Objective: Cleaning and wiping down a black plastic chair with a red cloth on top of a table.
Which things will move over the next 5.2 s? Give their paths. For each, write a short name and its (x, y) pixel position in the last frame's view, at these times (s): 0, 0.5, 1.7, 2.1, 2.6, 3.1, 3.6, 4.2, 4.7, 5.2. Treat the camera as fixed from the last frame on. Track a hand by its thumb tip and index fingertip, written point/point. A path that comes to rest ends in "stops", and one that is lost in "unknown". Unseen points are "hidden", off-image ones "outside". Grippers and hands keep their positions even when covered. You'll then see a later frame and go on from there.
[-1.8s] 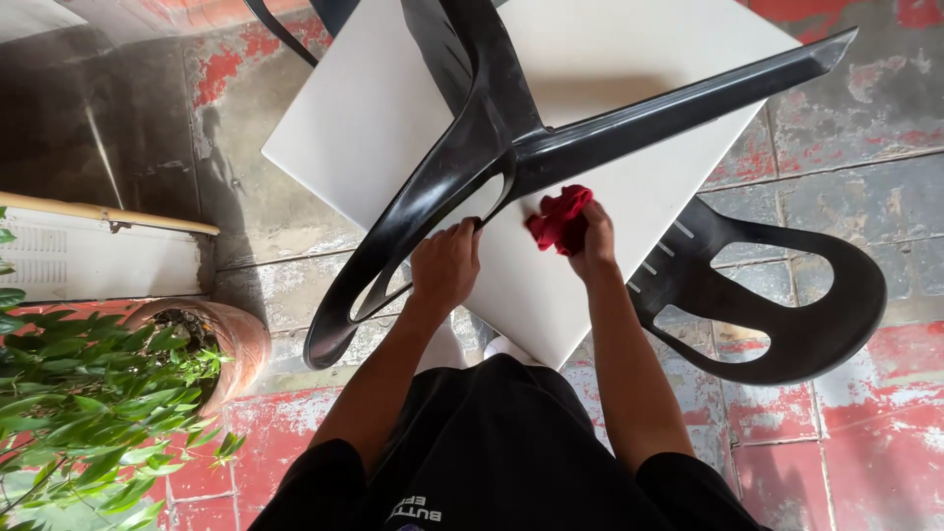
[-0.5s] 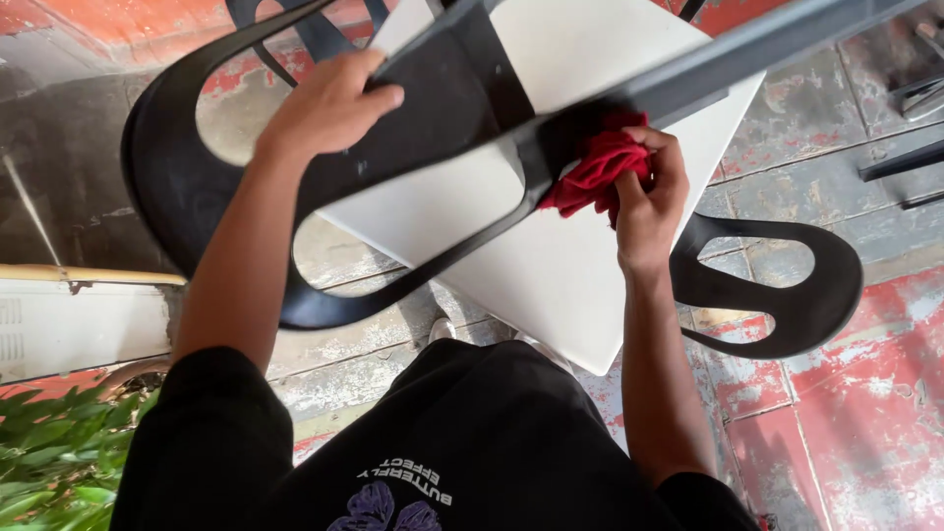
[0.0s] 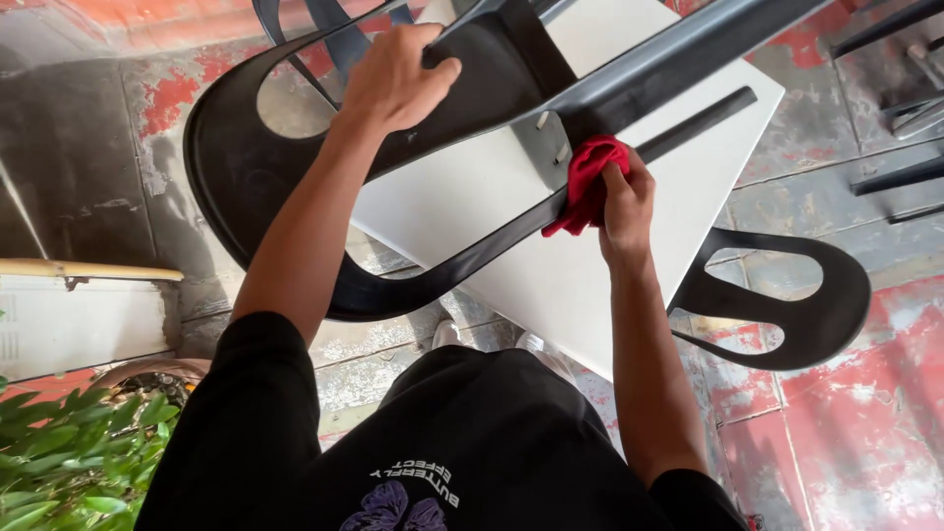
black plastic chair: (509, 81) (599, 128) (599, 119) (545, 146) (508, 160) (506, 138) (500, 122) (493, 119) (519, 132) (527, 142)
red cloth: (587, 183) (634, 229) (668, 175) (825, 115) (521, 254) (861, 135) (601, 185) (793, 145) (557, 257) (846, 171)
left hand: (451, 65)/(432, 47) (590, 100)/(616, 41) (688, 140)/(661, 145) (616, 162)/(592, 174) (610, 182)/(592, 183) (591, 184)/(589, 173) (602, 156)/(590, 161) (617, 168)/(602, 163) (630, 172)/(618, 168) (637, 174)/(623, 164)
right hand: (613, 168)/(608, 147) (664, 210)/(643, 209) (668, 191)/(688, 163) (804, 148)/(829, 130) (532, 242)/(530, 222) (836, 168)/(876, 133) (594, 214)/(601, 190) (771, 178)/(790, 160) (554, 250)/(560, 223) (847, 169)/(865, 144)

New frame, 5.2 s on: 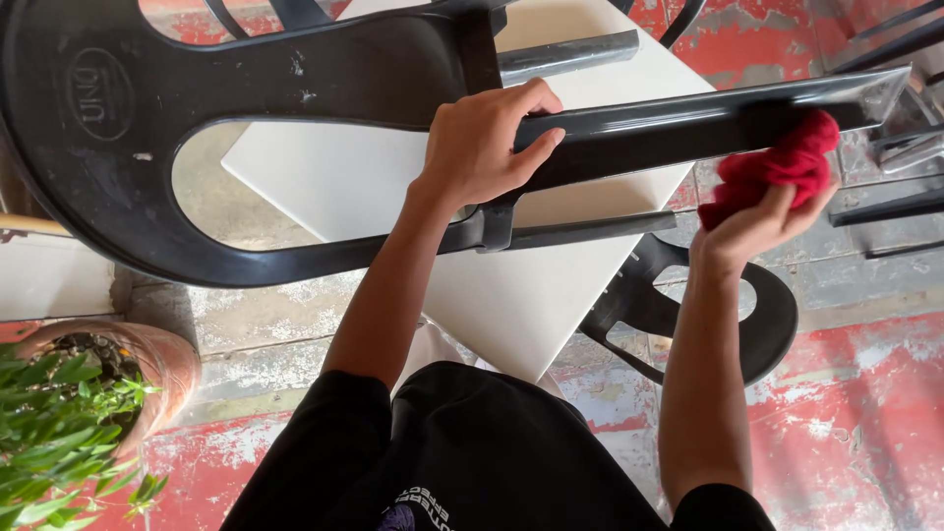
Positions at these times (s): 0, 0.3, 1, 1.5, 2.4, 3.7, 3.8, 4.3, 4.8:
black plastic chair: (450, 71) (431, 76) (466, 60) (477, 58) (521, 79) (500, 106) (523, 108) (427, 93) (430, 91)
red cloth: (774, 170) (687, 103) (847, 145) (618, 187) (781, 130) (583, 59) (426, 60) (470, 32) (370, 41)
left hand: (556, 126)/(547, 115) (547, 111)/(537, 117) (553, 118)/(542, 123) (563, 117)/(551, 123) (610, 139)/(619, 115) (399, 135)/(400, 111) (376, 110)/(414, 90) (286, 85)/(391, 70) (242, 97)/(335, 54)
right hand: (776, 169)/(795, 144) (740, 123)/(719, 90) (883, 141)/(877, 83) (669, 149)/(644, 110) (827, 163)/(809, 130) (561, 111)/(587, 64) (457, 106)/(441, 42) (462, 100)/(459, 40) (403, 110)/(368, 55)

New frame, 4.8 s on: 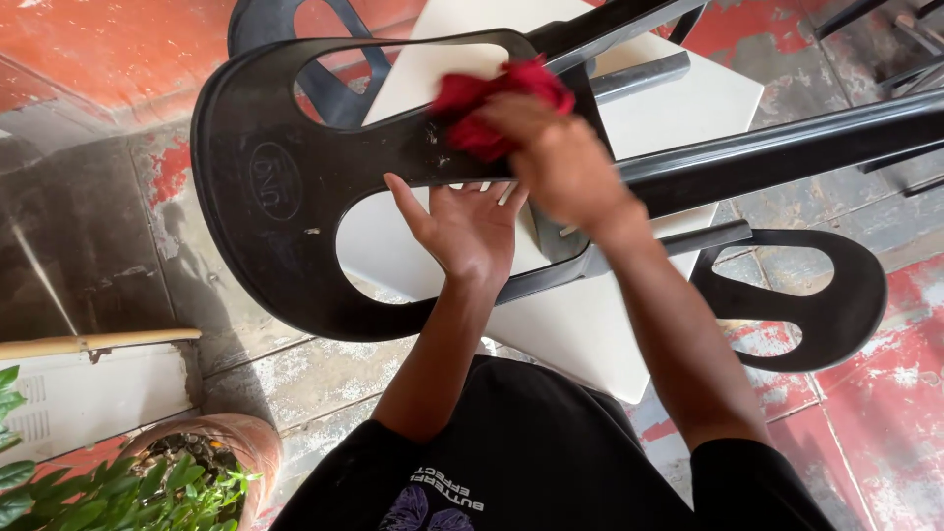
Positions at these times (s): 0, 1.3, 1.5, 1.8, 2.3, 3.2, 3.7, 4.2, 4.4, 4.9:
black plastic chair: (553, 133) (563, 129) (536, 130) (524, 163) (559, 132) (510, 114) (535, 87) (548, 72) (538, 88) (532, 82)
red cloth: (494, 103) (422, 118) (334, 158) (493, 112) (544, 102) (594, 23) outside (617, 12) outside (599, 21)
left hand: (386, 180)/(452, 123) (403, 174)/(486, 119) (389, 188)/(462, 127) (384, 191)/(453, 136) (509, 131)/(542, 113) (479, 130)/(481, 132) (518, 107)/(498, 113) (529, 94)/(515, 100) (519, 102)/(500, 106) (517, 106)/(513, 106)
right hand: (530, 155)/(493, 115) (462, 141)/(428, 98) (392, 180)/(341, 155) (530, 132)/(500, 101) (578, 150)/(550, 112) (614, 28)/(616, 3) outside outside outside (623, 3)/outside

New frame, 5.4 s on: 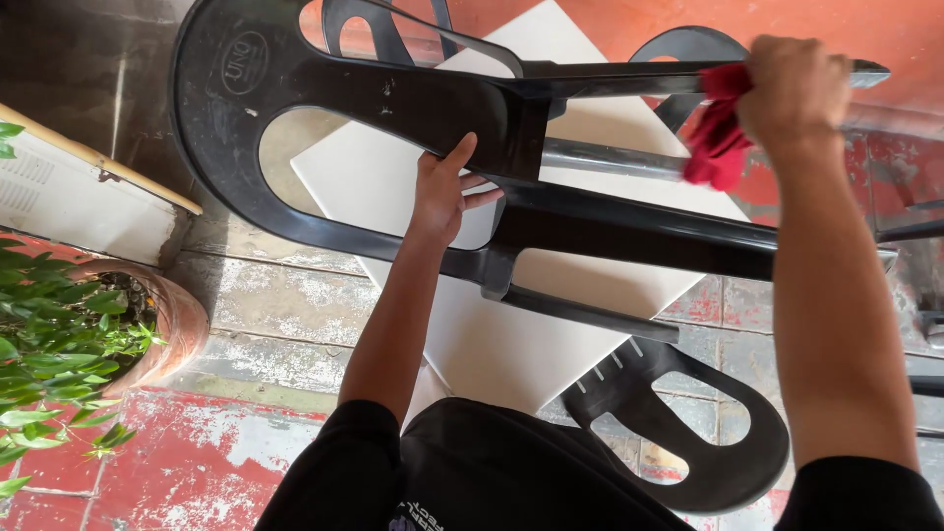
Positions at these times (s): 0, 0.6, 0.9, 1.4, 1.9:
black plastic chair: (501, 136) (510, 146) (556, 174) (525, 260) (447, 388)
red cloth: (720, 127) (751, 177) (732, 218) (551, 315) (448, 452)
left hand: (473, 138)/(472, 138) (470, 131)/(482, 118) (511, 146)/(524, 127) (540, 298)/(547, 295) (435, 437)/(447, 427)
right hand: (755, 95)/(755, 85) (807, 165)/(795, 144) (797, 201)/(790, 151) (568, 171)/(620, 155) (469, 366)/(492, 369)

